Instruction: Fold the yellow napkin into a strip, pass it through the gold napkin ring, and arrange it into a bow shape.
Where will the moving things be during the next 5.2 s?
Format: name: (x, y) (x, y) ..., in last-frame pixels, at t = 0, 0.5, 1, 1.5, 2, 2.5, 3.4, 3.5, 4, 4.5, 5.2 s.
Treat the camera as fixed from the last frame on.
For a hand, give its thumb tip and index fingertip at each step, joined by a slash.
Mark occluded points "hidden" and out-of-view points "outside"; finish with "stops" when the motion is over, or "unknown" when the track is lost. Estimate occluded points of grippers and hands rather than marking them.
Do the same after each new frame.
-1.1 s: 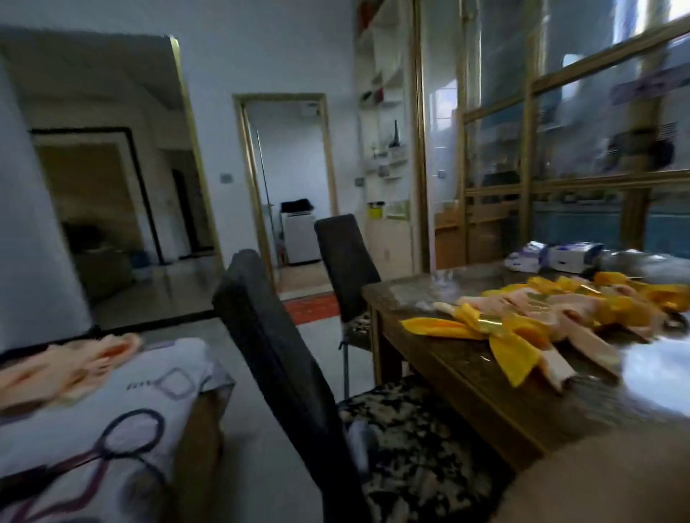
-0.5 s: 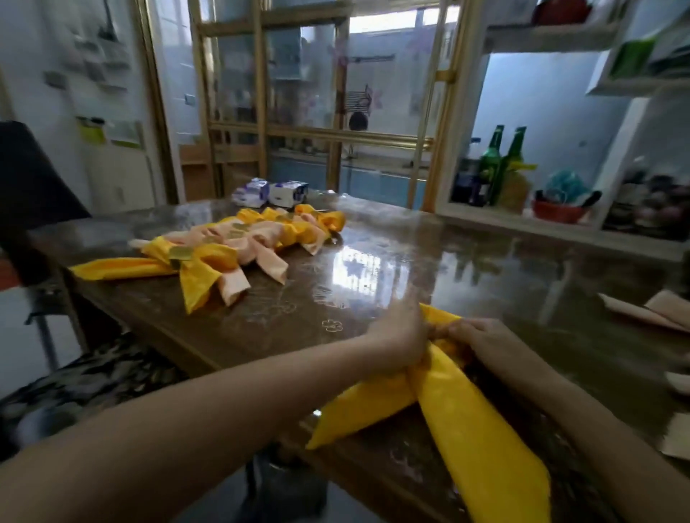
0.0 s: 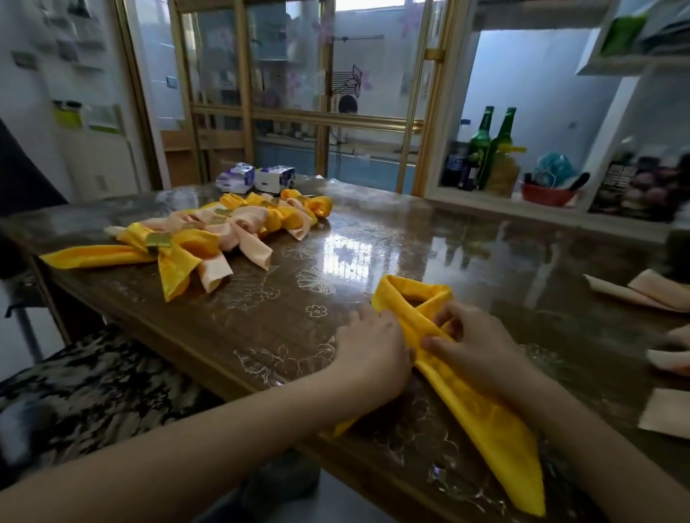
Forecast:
yellow cloth napkin: (423, 343) (409, 332) (448, 332) (440, 329) (441, 331) (434, 317) (420, 318) (419, 319) (419, 312) (419, 295) (438, 324)
gold napkin ring: hidden hidden hidden hidden hidden (545, 333) (507, 331) (510, 332) (491, 318) (477, 314) (481, 310)
left hand: (409, 345)/(385, 317) (427, 278)/(409, 287) (445, 285)/(444, 274) (632, 396)/(606, 379) (600, 372)/(591, 365) (511, 358)/(524, 324) (521, 351)/(508, 287) (525, 349)/(521, 295) (493, 329)/(503, 286) (486, 322)/(484, 281) (458, 301)/(441, 284)
right hand: (418, 337)/(428, 326) (422, 322)/(413, 305) (464, 331)/(476, 321) outside outside (559, 346)/(554, 343) (512, 334)/(518, 351) (513, 335)/(523, 354) (545, 303)/(547, 320) (493, 306)/(481, 313) (485, 311)/(488, 334)

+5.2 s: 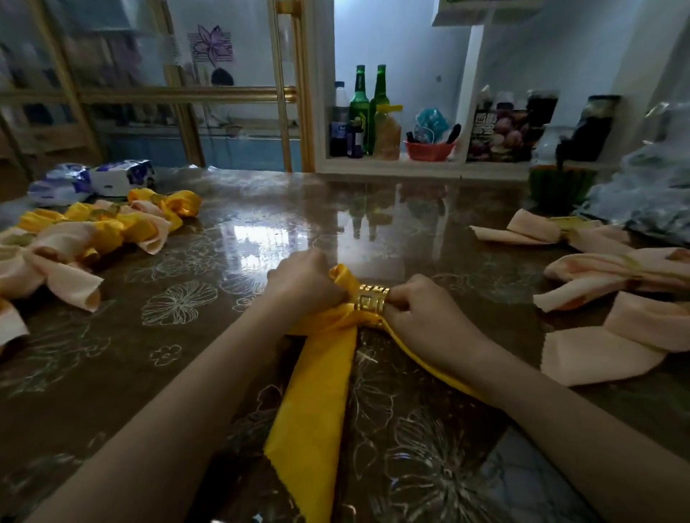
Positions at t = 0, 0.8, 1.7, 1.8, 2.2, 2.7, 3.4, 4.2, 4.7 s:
yellow cloth napkin: (332, 324) (352, 343) (398, 291) (402, 293) (379, 257) (364, 271) (391, 272) (390, 287) (392, 296)
gold napkin ring: (372, 299) (392, 303) (372, 276) (378, 281) (402, 241) (370, 252) (394, 255) (386, 271) (388, 286)
left hand: (351, 289)/(331, 273) (384, 292)/(390, 266) (383, 295)/(384, 244) (390, 298)/(389, 244) (362, 236)/(363, 250) (371, 236)/(377, 260) (389, 273)/(393, 258) (370, 258)/(364, 278) (352, 318)/(323, 302)
right hand: (377, 297)/(383, 326) (387, 297)/(386, 316) (399, 254)/(396, 269) (400, 260)/(401, 272) (431, 242)/(421, 244) (401, 245)/(382, 250) (429, 242)/(428, 244) (396, 270)/(409, 268) (407, 293)/(454, 316)

